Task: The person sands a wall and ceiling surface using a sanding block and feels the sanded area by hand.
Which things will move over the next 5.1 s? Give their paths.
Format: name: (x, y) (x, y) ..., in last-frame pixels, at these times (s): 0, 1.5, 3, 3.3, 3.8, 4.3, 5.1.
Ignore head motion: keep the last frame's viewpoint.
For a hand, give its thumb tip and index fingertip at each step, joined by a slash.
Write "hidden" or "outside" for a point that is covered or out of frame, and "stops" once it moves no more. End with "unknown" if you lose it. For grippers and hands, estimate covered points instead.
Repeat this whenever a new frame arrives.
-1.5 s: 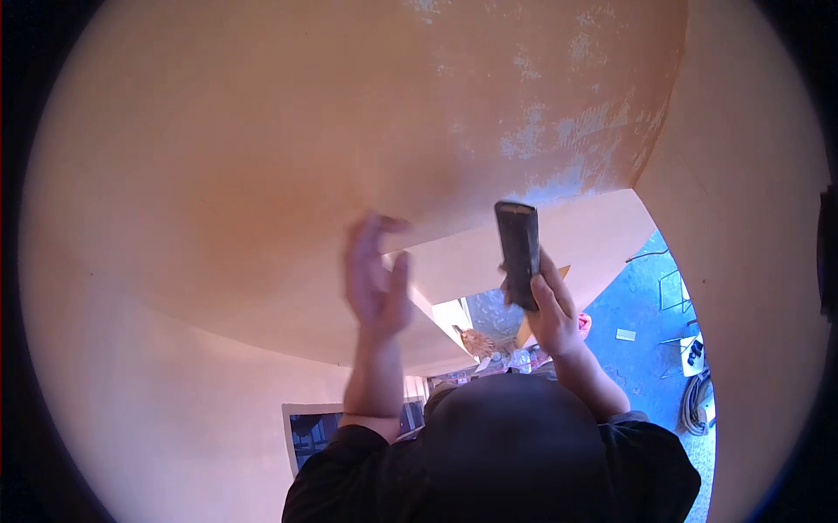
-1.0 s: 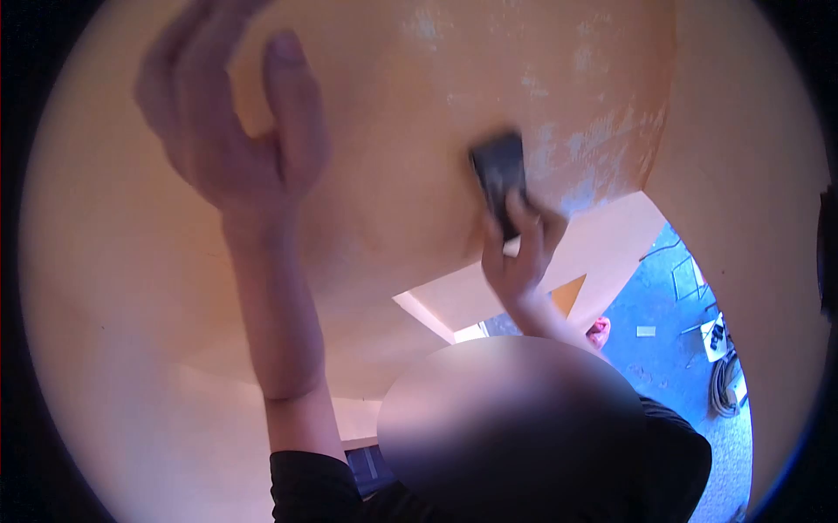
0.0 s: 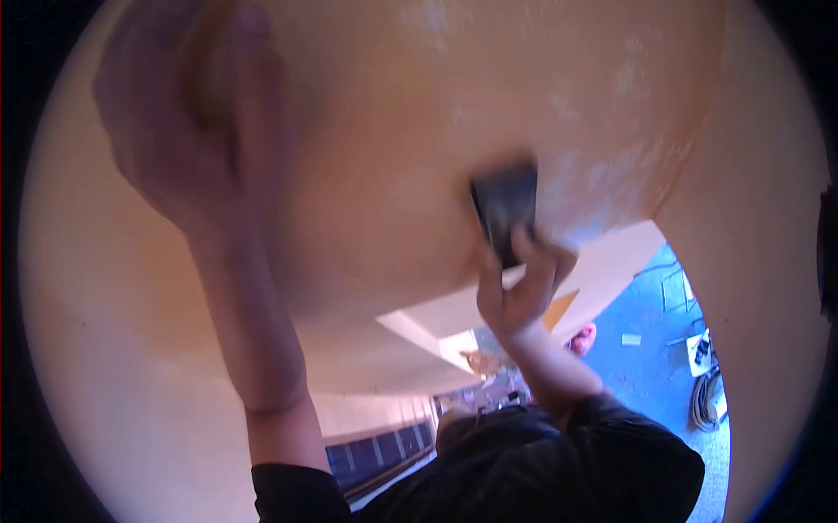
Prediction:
black sanding block: (505, 211) (503, 208) (488, 271) (478, 280) (478, 198) (501, 244) (483, 246)
left hand: (246, 3)/outside (187, 39)/(175, 23) (213, 26)/outside (196, 45)/(186, 13) (201, 62)/(181, 55) (212, 70)/(190, 41) (176, 59)/(159, 38)
right hand: (486, 257)/(515, 241) (490, 244)/(519, 227) (478, 293)/(485, 276) (474, 297)/(479, 283) (473, 249)/(490, 218) (480, 278)/(499, 249) (472, 273)/(488, 251)

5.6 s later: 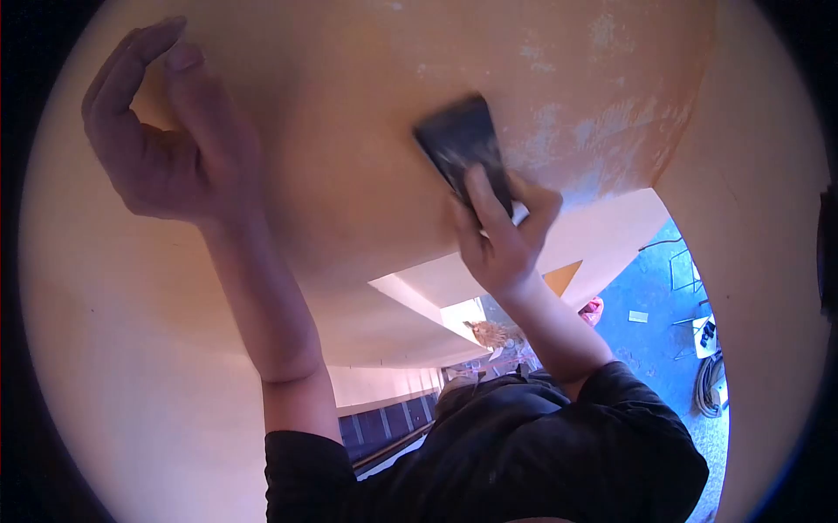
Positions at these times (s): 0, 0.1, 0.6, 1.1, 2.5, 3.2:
black sanding block: (465, 153) (490, 231) (482, 193) (493, 176) hidden hidden
left hand: (179, 43)/(171, 33) (164, 56)/(155, 46) (173, 59)/(158, 42) (181, 71)/(156, 51) unknown
right hand: (465, 204)/(474, 174) (481, 254)/(488, 237) (471, 234)/(481, 208) (473, 211)/(492, 175) unknown

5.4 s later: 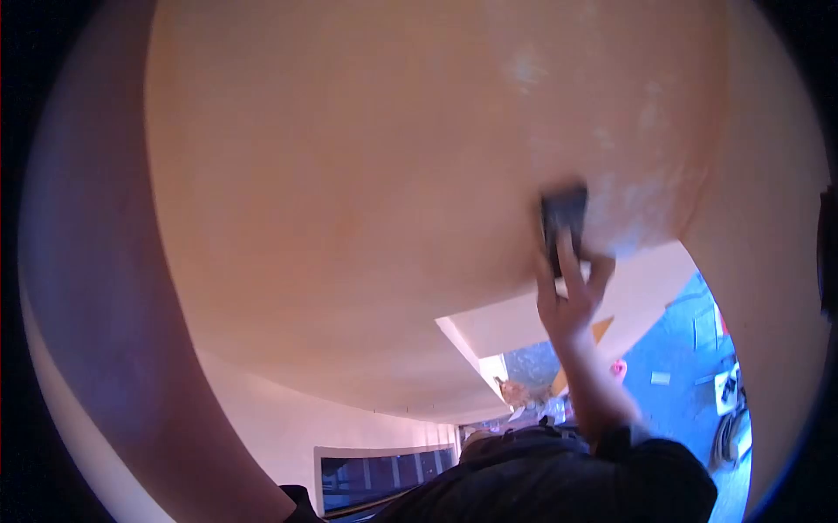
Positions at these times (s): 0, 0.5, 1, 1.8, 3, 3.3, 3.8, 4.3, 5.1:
black sanding block: hidden hidden (560, 198) hidden (589, 340) (583, 334) (565, 271) (570, 200) (559, 247)

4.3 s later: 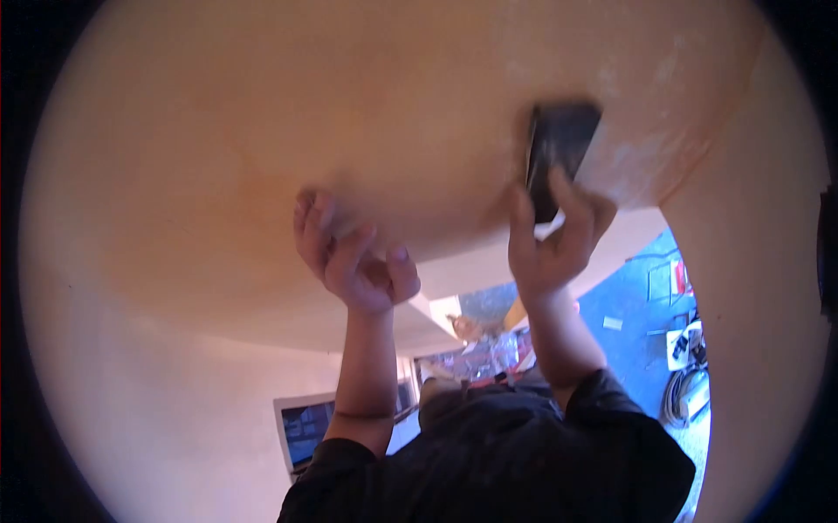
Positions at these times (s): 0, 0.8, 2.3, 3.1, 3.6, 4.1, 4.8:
black sanding block: (559, 154) (535, 203) (529, 178) (548, 147) (520, 231) (541, 168) (509, 192)
left hand: (396, 244)/(363, 226) (393, 226)/(376, 186) (399, 233)/(382, 197) (394, 245)/(376, 209) (394, 247)/(376, 211) (401, 248)/(383, 216) (393, 254)/(378, 217)
right hand: (517, 197)/(548, 176) (504, 230)/(529, 216) (495, 220)/(527, 198) (521, 211)/(546, 191) (496, 254)/(520, 242) (512, 210)/(547, 193) (489, 226)/(513, 211)

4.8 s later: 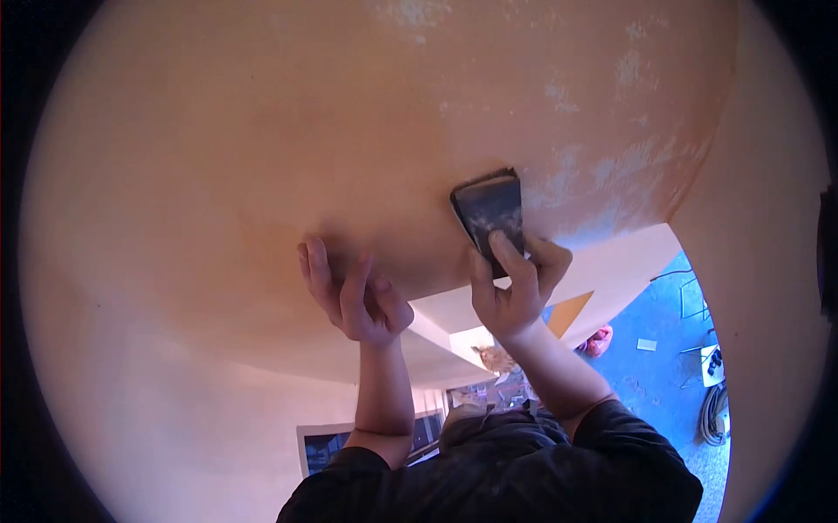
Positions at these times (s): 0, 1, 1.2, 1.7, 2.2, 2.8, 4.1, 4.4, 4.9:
black sanding block: (491, 220) (516, 218) (512, 248) (504, 236) (511, 200) (499, 216) (516, 244) (518, 235) (499, 226)
left hand: (380, 282)/(366, 250) (382, 262)/(358, 232) (383, 262)/(360, 234) (387, 264)/(367, 234) (384, 265)/(363, 235) (391, 266)/(367, 232) (396, 268)/(371, 237) (404, 269)/(353, 242) (399, 263)/(347, 235)
right hand: (477, 254)/(493, 238) (501, 251)/(518, 234) (491, 277)/(506, 262) (490, 264)/(508, 248) (492, 245)/(513, 217) (483, 257)/(500, 235) (495, 269)/(511, 251) (504, 265)/(519, 251) (492, 254)/(500, 243)

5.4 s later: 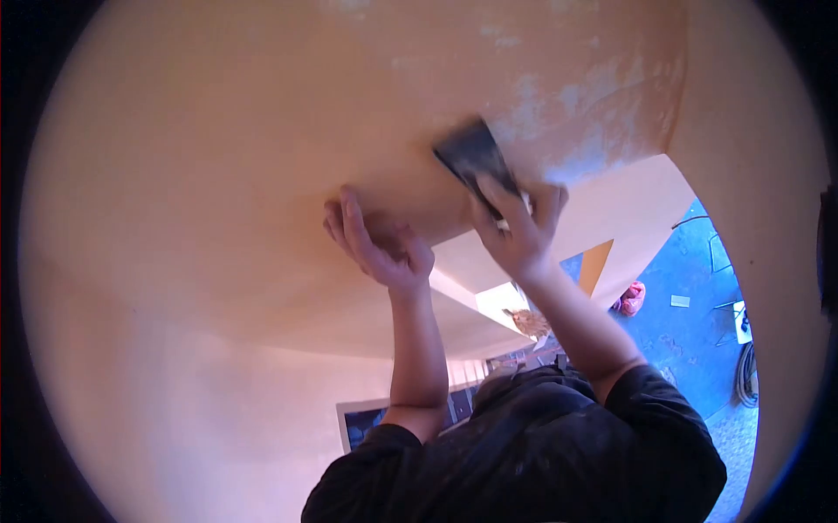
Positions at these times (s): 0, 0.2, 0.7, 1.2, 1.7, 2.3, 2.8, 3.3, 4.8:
black sanding block: (477, 166) (485, 187) (546, 256) (548, 283) (550, 264) (526, 258) (527, 262) (494, 197) (506, 160)
left hand: (401, 219)/(350, 199) (398, 217)/(348, 197) (382, 237)/(351, 215) (398, 231)/(354, 214) (430, 270)/(370, 226) (492, 314)/(443, 245) (500, 328)/(465, 253) (382, 218)/(334, 199) (369, 238)/(349, 211)
right hand: (481, 199)/(483, 180) (485, 212)/(488, 195) (552, 278)/(549, 243) (570, 307)/(524, 275) (564, 283)/(536, 228) (542, 275)/(516, 226) (533, 301)/(504, 245) (488, 225)/(510, 188) (492, 199)/(514, 168)

